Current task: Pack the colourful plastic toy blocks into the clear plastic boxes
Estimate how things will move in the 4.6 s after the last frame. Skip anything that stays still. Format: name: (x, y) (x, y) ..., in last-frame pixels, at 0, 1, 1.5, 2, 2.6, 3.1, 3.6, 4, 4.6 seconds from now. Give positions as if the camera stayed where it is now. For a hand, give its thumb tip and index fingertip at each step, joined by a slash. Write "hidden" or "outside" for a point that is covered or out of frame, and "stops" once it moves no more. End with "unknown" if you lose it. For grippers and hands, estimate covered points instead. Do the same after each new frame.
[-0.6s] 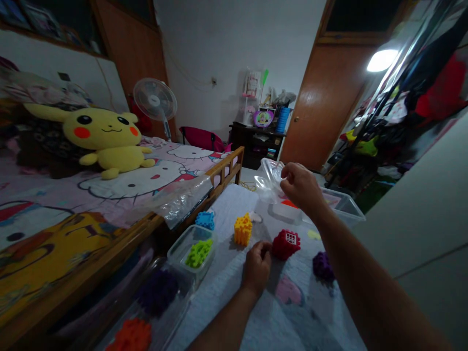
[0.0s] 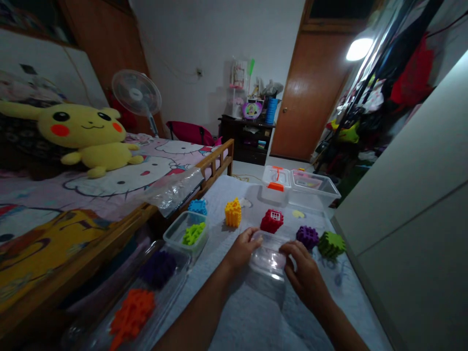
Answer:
clear plastic box with pink latches: (268, 259) (274, 265) (274, 266) (271, 264) (272, 266) (267, 267) (266, 272) (261, 278) (255, 279)
clear plastic lid: (268, 253) (275, 257) (275, 258) (272, 257) (273, 257) (270, 256) (274, 254) (293, 251) (324, 292)
left hand: (265, 237)/(265, 233) (255, 244)/(258, 240) (256, 242)/(257, 243) unknown
right hand: (289, 260)/(280, 253) (296, 250)/(291, 246) (296, 251)/(291, 254) (297, 252)/(290, 254) (278, 281)/(290, 239) (275, 276)/(280, 245) (285, 269)/(284, 244) (307, 267)/(298, 243) (333, 312)/(337, 277)

